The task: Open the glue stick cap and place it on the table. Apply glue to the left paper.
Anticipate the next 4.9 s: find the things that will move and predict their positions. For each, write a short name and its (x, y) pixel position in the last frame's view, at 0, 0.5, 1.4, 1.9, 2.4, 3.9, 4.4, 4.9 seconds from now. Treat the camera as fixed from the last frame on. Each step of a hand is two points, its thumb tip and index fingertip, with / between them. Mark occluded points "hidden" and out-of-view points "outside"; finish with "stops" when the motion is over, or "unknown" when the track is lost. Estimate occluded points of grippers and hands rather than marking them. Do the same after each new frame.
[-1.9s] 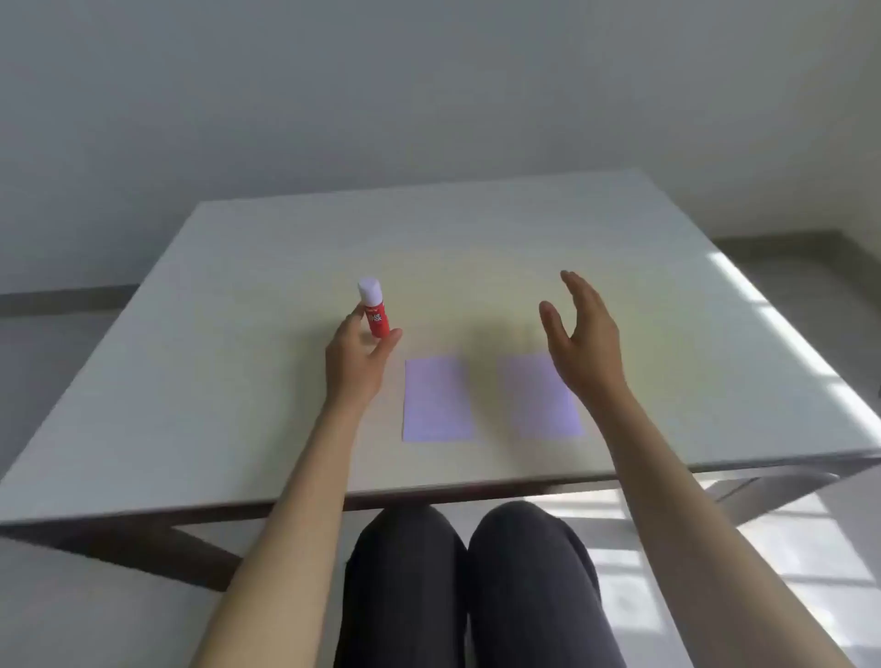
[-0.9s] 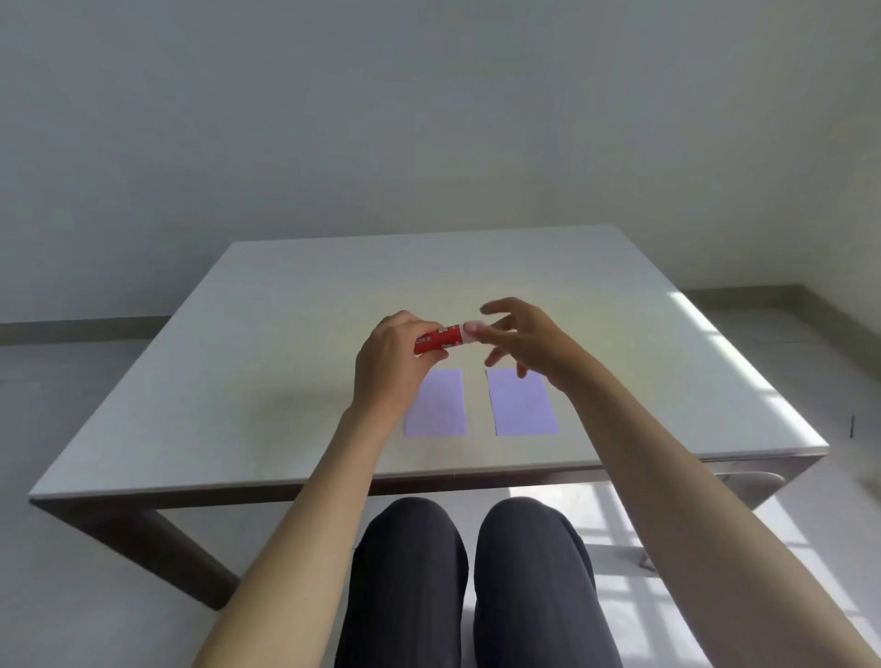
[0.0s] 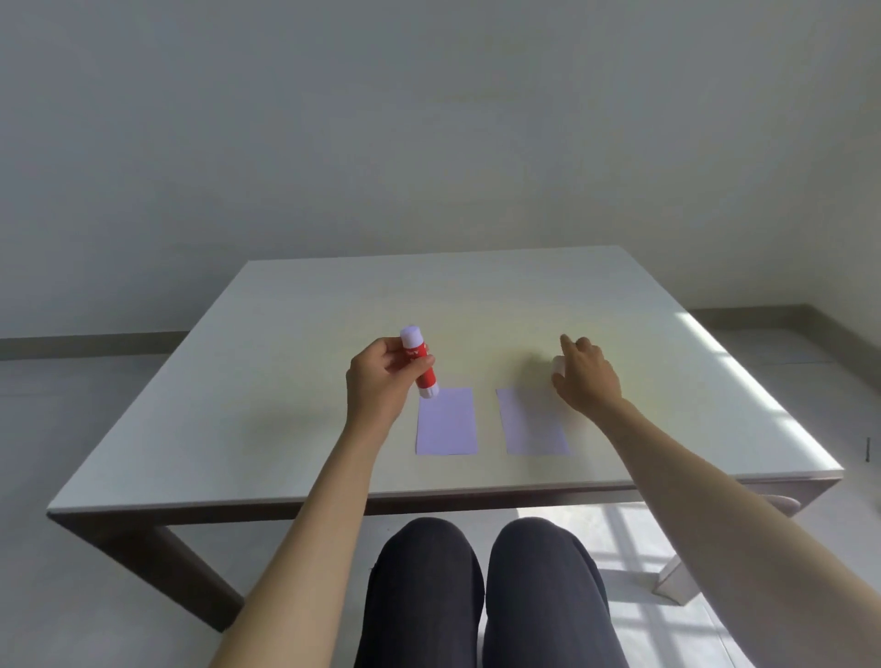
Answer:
red glue stick: (420, 362) (439, 355) (460, 369) (470, 359) (447, 361) (454, 419) (464, 392) (449, 390)
left hand: (428, 356)/(419, 347) (442, 344)/(430, 347) (465, 365)/(449, 358) (457, 375)/(450, 346) (428, 438)/(422, 377) (430, 439)/(414, 373) (428, 438)/(410, 368) (428, 441)/(417, 372)
right hand: (562, 371)/(568, 351) (469, 357)/(455, 379) (483, 371)/(478, 404) (481, 359)/(479, 364) (443, 353)/(451, 353) (442, 419)/(455, 413) (457, 388)/(467, 385) (446, 387)/(454, 386)

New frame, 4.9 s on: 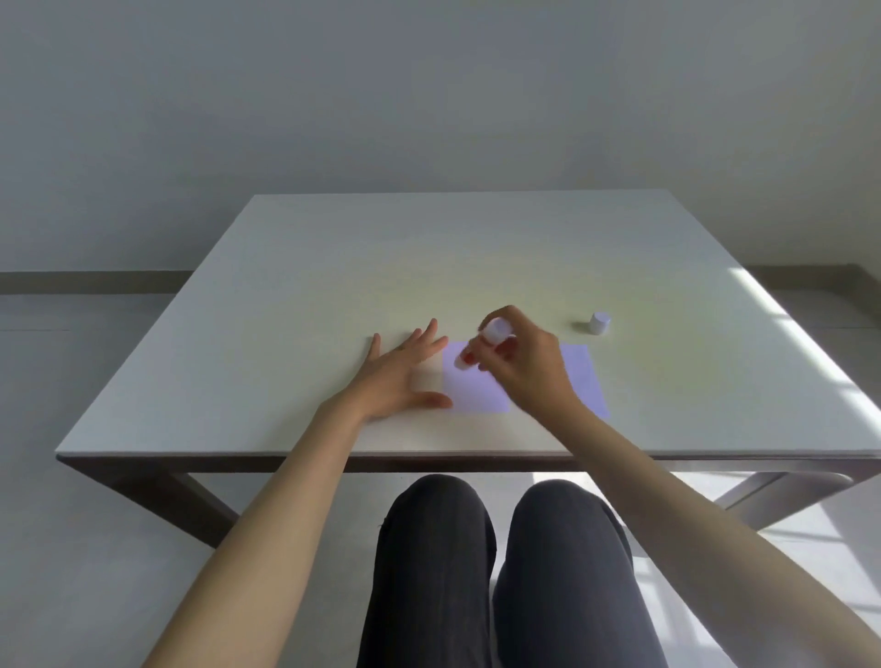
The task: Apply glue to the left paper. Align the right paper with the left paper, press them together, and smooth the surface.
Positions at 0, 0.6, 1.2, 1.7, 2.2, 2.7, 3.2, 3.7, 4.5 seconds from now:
red glue stick: (482, 346) (486, 343) (419, 298) stops
lilac paper slip: (475, 379) (475, 379) (475, 379) (466, 402) (554, 325) (586, 356) (579, 369) (577, 375) (569, 382)
left hand: (453, 398)/(442, 323) (493, 348)/(499, 334) (428, 297)/(422, 306) (407, 292)/(359, 264) (499, 341)/(497, 339) (538, 354)/(517, 337) (538, 369)/(517, 350) (537, 373)/(518, 354) (530, 365)/(516, 335)
right hand: (478, 342)/(487, 340) (494, 348)/(481, 348) (458, 416)/(466, 370) (479, 470)/(481, 465) (575, 356)/(571, 356) (609, 376)/(607, 390) (600, 391)/(606, 403) (601, 396)/(606, 408) (593, 392)/(602, 355)

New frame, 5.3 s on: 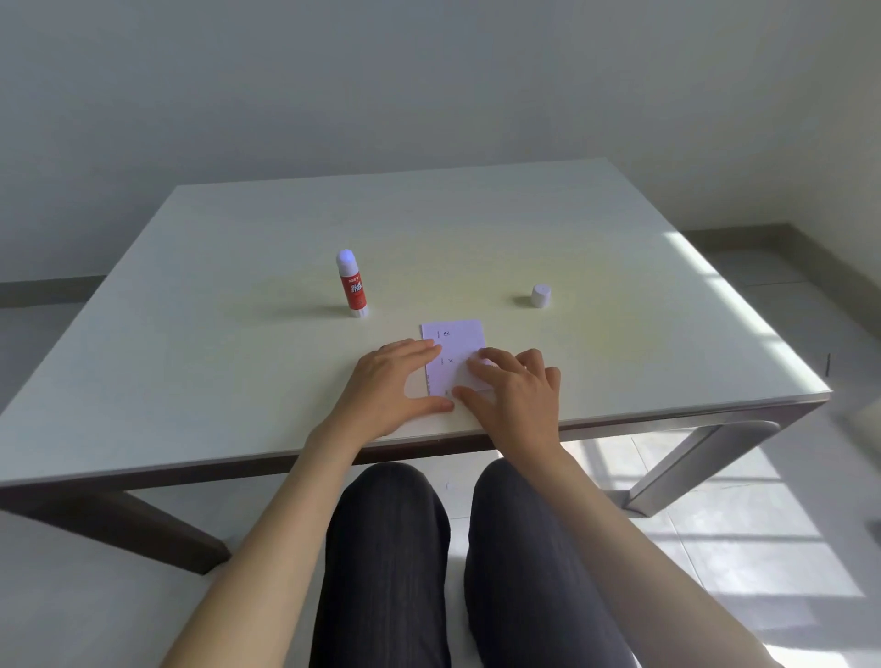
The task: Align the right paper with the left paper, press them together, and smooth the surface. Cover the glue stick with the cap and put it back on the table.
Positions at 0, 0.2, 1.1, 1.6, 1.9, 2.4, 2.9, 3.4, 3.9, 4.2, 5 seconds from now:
red glue stick: (352, 285) (352, 285) (352, 285) (352, 285) (352, 285) (352, 285) (352, 285) (352, 285) (411, 281) (416, 277) (409, 283)
left hand: (453, 400)/(438, 341) (449, 394)/(437, 343) (441, 385)/(434, 330) (442, 387)/(435, 328) (442, 386)/(435, 329) (441, 386)/(434, 328) (440, 385)/(432, 327) (350, 287)/(324, 269) (426, 278)/(428, 272) (430, 278)/(431, 266) (419, 271)/(419, 268)
right hand: (457, 381)/(468, 363) (459, 392)/(472, 386) (460, 385)/(471, 366) (440, 369)/(448, 319) (458, 366)/(471, 319) (431, 426)/(436, 358) (453, 390)/(469, 333) (458, 386)/(470, 323) (494, 298)/(448, 324) (434, 309)/(440, 315) (439, 288)/(420, 315)

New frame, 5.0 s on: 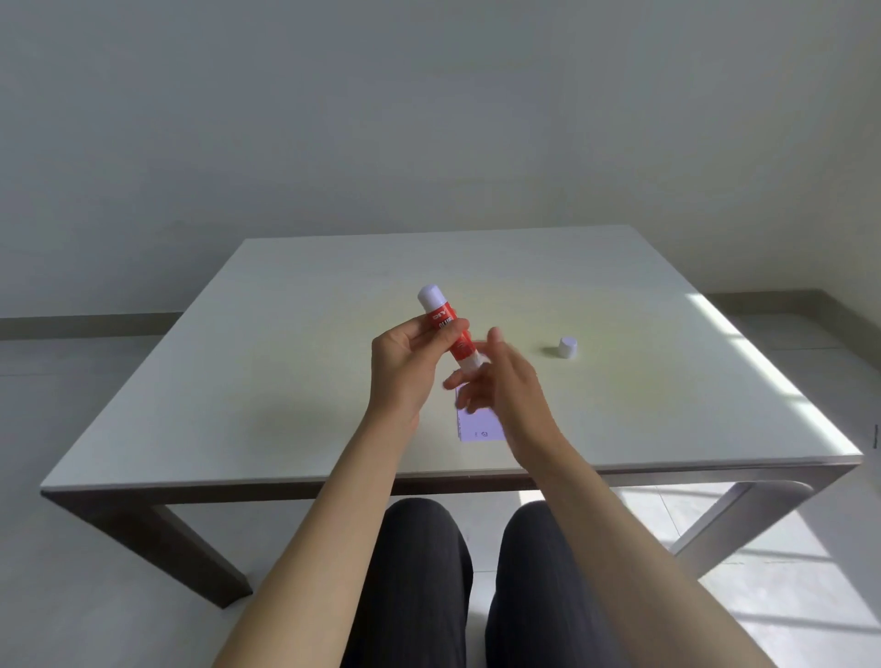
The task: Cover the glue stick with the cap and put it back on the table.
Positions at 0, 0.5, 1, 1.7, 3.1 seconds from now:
red glue stick: (452, 329) (448, 336) (449, 324) (452, 352) (403, 331)
white glue stick cap: (569, 346) (569, 346) (569, 346) (494, 334) (402, 311)
left hand: (462, 319)/(462, 317) (459, 327)/(453, 330) (458, 315)/(452, 318) (469, 355)/(457, 345) (429, 333)/(391, 338)
right hand: (478, 334)/(459, 358) (473, 352)/(442, 381) (453, 373)/(472, 337) (492, 340)/(490, 321) (518, 328)/(519, 322)

